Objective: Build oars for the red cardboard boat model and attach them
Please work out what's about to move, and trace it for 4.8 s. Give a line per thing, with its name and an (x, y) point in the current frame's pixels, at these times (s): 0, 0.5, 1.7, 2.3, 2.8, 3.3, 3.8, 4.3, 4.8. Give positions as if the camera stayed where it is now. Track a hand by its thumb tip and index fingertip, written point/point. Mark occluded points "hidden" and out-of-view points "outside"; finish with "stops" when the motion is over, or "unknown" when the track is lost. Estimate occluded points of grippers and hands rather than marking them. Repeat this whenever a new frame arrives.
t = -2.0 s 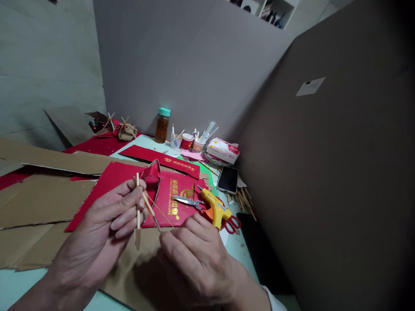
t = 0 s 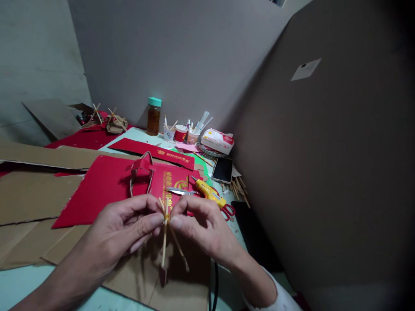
pair of stick oars tied with a rubber band: (169, 236) (173, 248) (175, 250) (168, 245) (172, 256) (176, 262) (176, 244) (165, 218) (165, 215)
left hand: (171, 214)/(161, 224) (173, 221)/(167, 234) (165, 223)/(169, 229) unknown
right hand: (161, 224)/(175, 228) (166, 224)/(178, 223) (170, 213)/(178, 218) (167, 223)/(179, 217) (173, 215)/(177, 216) (165, 228)/(177, 227) (173, 208)/(183, 211) (157, 234)/(170, 220) (162, 224)/(173, 221)

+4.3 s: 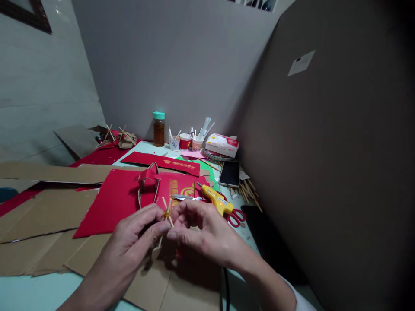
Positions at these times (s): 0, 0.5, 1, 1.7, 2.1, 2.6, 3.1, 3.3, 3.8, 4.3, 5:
pair of stick oars tied with a rubber band: (167, 225) (168, 221) (164, 223) (164, 221) (163, 219) (171, 231) (170, 241) (164, 256) (158, 247) (144, 205) (145, 184)
left hand: (170, 215)/(169, 232) (165, 215)/(164, 234) (168, 213)/(167, 223) (168, 220)/(167, 214) (163, 217)/(165, 214) (176, 225)/(171, 232) (176, 233)/(172, 253) (169, 245)/(173, 267) unknown
right hand: (159, 240)/(173, 227) (162, 229)/(175, 227) (167, 229)/(172, 233) (162, 228)/(171, 231) (163, 229)/(169, 228) (175, 208)/(173, 207) (163, 229)/(169, 221) (155, 248)/(167, 238) (146, 251)/(164, 245) (143, 222)/(151, 210) (149, 190)/(147, 191)

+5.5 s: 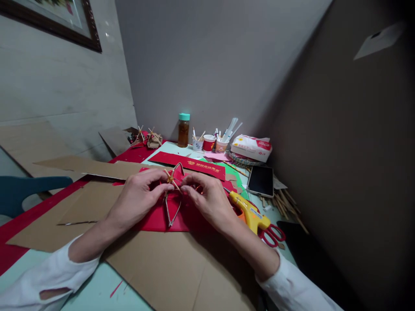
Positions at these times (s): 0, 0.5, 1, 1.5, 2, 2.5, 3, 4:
pair of stick oars tied with a rubber band: (172, 183) (173, 181) (173, 183) (192, 192) (189, 189) (183, 184) (177, 178) (168, 196)
left hand: (172, 184)/(172, 187) (175, 181)/(172, 185) (175, 182)/(173, 186) (172, 184)/(172, 184) (180, 194)/(185, 193) (176, 187)/(180, 190) (175, 191)/(170, 195) (174, 188)/(171, 191)
right hand: (184, 187)/(180, 189) (192, 189)/(181, 175) (193, 190)/(183, 175) (196, 190)/(186, 175) (193, 190)/(184, 178) (197, 180)/(189, 175) (180, 189)/(179, 199) (173, 198)/(185, 216)

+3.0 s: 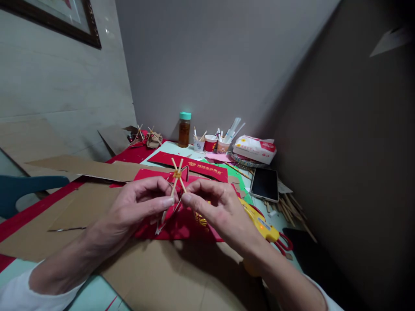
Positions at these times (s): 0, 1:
pair of stick oars tied with a rubber band: (178, 183) (168, 205)
right hand: (180, 196)/(180, 208) (173, 210)/(187, 229)

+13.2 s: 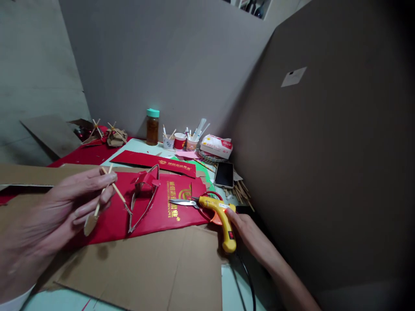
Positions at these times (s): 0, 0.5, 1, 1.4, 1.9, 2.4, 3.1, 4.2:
pair of stick oars tied with a rubber band: (108, 194) (135, 193) (152, 178) (151, 178) (145, 182) (143, 185) (146, 185) (149, 182)
left hand: (117, 183)/(112, 179) (151, 177)/(139, 184) (157, 178)/(154, 178) (148, 181)/(147, 182) (142, 183)/(140, 191) (138, 184)/(142, 189) (143, 184)/(145, 188) (146, 181)/(149, 187)
right hand: (225, 208)/(228, 234) (152, 193)/(150, 198) (153, 185)/(150, 189) (153, 184)/(151, 188) (149, 187)/(147, 191) (147, 188)/(146, 192) (152, 188)/(149, 191) (163, 182)/(155, 176)

